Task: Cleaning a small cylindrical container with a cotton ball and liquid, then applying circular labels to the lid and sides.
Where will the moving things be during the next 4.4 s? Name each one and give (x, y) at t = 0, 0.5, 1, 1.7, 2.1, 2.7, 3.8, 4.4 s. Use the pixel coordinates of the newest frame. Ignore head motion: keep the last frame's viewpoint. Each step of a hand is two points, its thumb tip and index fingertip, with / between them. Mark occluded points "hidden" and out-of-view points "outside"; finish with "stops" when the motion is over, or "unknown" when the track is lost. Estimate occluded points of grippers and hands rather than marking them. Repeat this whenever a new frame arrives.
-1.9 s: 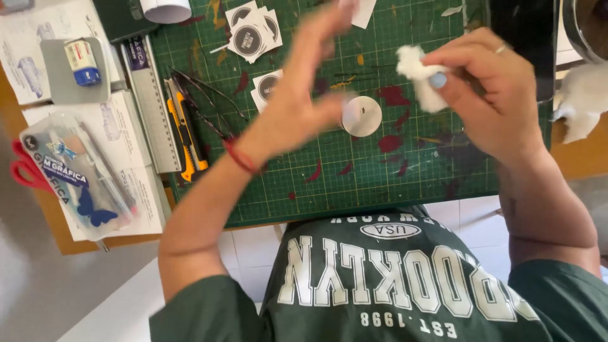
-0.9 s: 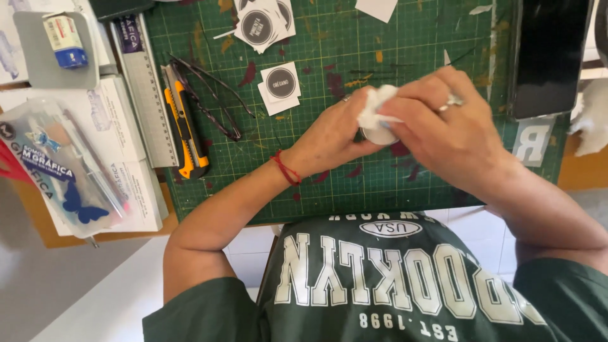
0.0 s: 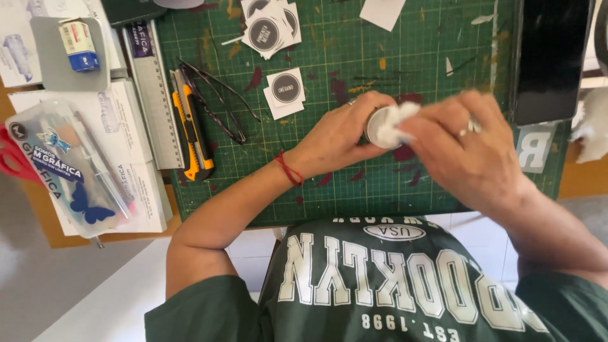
white cotton ball: (396, 124) (386, 124) (370, 126) (393, 125) (380, 111) (391, 118) (381, 128) (392, 112)
right hand: (400, 119)/(409, 123) (397, 122)/(395, 127) (389, 122)/(379, 131) (406, 117)/(413, 131) (401, 108)/(401, 120) (398, 114)/(413, 130) (380, 125)/(399, 132) (391, 110)/(413, 123)

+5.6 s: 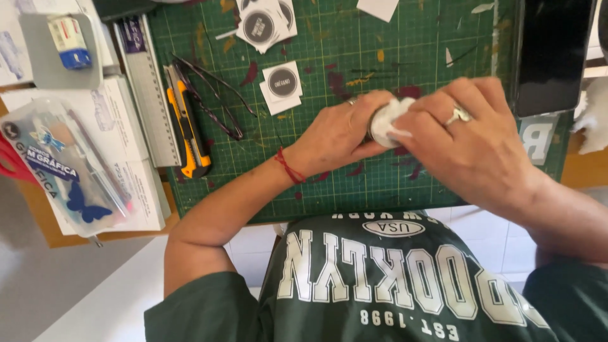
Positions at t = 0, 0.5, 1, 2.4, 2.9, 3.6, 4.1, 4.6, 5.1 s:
white cotton ball: (391, 119) (387, 98) (388, 96) (379, 112) (387, 131) (386, 143) (397, 121) (394, 101) (394, 95)
right hand: (392, 120)/(414, 127) (383, 104)/(409, 112) (400, 87)/(415, 115) (384, 137)/(373, 131) (394, 148)/(386, 145) (392, 148)/(387, 141) (395, 124)/(394, 130) (397, 92)/(415, 116) (406, 90)/(418, 109)

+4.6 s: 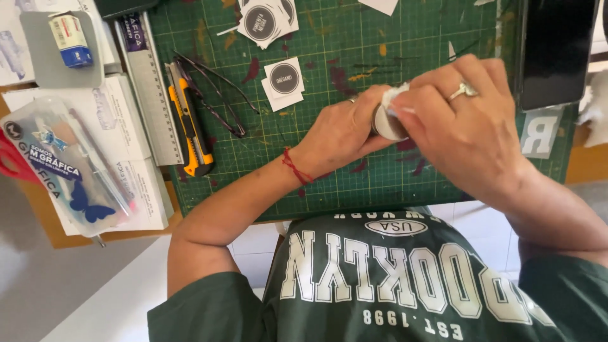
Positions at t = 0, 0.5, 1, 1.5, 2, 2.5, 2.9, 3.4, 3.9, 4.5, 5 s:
white cotton ball: (395, 96) (395, 90) (397, 98) (392, 109) (381, 131) (427, 94) (416, 140) (393, 97) (403, 91) (393, 115) (390, 97)
right hand: (398, 87)/(416, 110) (407, 85)/(420, 103) (402, 121)/(396, 109) (409, 123)/(400, 112) (387, 152)/(374, 149) (451, 111)/(449, 92) (451, 145)/(427, 146) (391, 114)/(404, 107) (409, 89)/(409, 103) (395, 122)/(398, 122) (407, 101)/(399, 108)

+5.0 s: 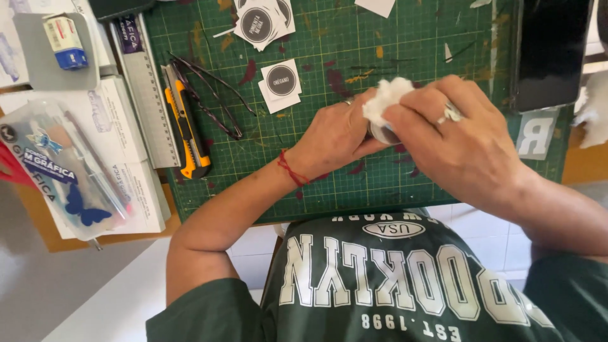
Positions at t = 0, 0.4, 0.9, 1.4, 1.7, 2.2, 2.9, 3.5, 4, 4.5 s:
small glass jar with metal lid: (384, 132) (385, 126) (382, 130) (386, 127) (386, 127) (387, 127) (388, 126) (390, 121) (391, 117) (366, 94)
white cotton ball: (386, 101) (392, 121) (393, 100) (389, 91) (390, 93) (389, 92) (385, 91) (374, 112) (383, 135) (421, 74)
left hand: (394, 141)/(381, 92) (395, 143)/(387, 101) (394, 139)/(383, 92) (394, 139)/(380, 91) (396, 140)/(382, 91) (395, 139)/(381, 90) (395, 141)/(384, 89) (391, 144)/(378, 91) (390, 138)/(387, 99) (369, 108)/(377, 70)
right hand: (402, 104)/(395, 111) (405, 123)/(398, 129) (389, 119)/(411, 116) (395, 105)/(407, 92) (391, 110)/(405, 91) (397, 107)/(405, 91) (396, 101)/(403, 90) (389, 114)/(379, 120) (390, 137)/(386, 150) (441, 75)/(439, 67)

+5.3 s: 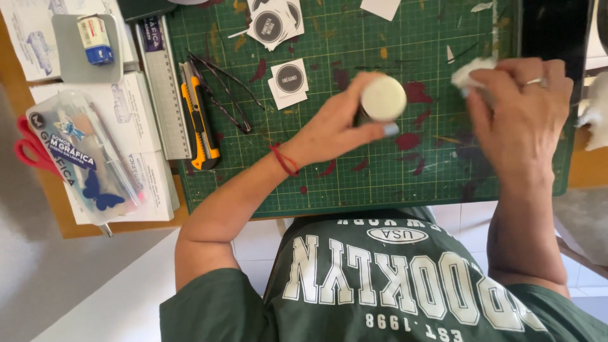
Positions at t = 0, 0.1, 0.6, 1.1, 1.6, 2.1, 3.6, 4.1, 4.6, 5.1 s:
small glass jar with metal lid: (380, 101) (386, 118) (384, 118) (384, 118) (384, 118) (384, 118) (384, 118) (408, 89) (413, 82) (397, 90)
round Pimienta Negra label: (269, 26) (269, 26) (269, 26) (263, 24) (240, 13) (285, 77) stops
round Polvo de Hornear label: hidden hidden hidden hidden (274, 32) (274, 32) (279, 37) (318, 49) (320, 49) (331, 62)
left hand: (389, 127)/(389, 84) (392, 144)/(399, 98) (307, 71)/(312, 19) (257, 32)/(239, 32) (237, 27)/(221, 27) (262, 34)/(242, 27) (270, 9)/(253, 39) (299, 46)/(304, 59) (303, 47)/(311, 57) (320, 53)/(338, 36)
right hand: (470, 88)/(479, 75) (445, 101)/(469, 78) (490, 78)/(496, 56) (487, 79)/(489, 64) (485, 77)/(482, 68) (483, 78)/(480, 69) (397, 154)/(402, 80) (446, 100)/(447, 48) (447, 95)/(460, 51) (410, 106)/(383, 72)

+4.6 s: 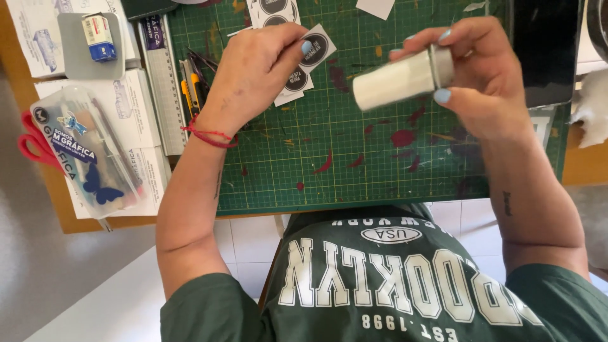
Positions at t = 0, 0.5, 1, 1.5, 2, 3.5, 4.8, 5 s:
small glass jar with metal lid: (403, 78) (388, 87) (384, 78) stops
round Polvo de Hornear label: (314, 48) (324, 59) (371, 11) (342, 15) (341, 15) (345, 28) (354, 37) (354, 38)
left hand: (298, 45)/(306, 56) (313, 51)/(331, 35) (353, 29)/outside (334, 30)/(343, 37) (338, 34)/(343, 37) (342, 40)/(346, 49) (345, 44)/(356, 49) (346, 45)/(353, 51)
right hand: (436, 91)/(447, 47) (402, 103)/(375, 69) (393, 4)/(412, 3) (350, 22)/(348, 22) (354, 29)/(350, 30) (355, 36)/(354, 40) (358, 35)/(364, 31) (356, 36)/(362, 31)

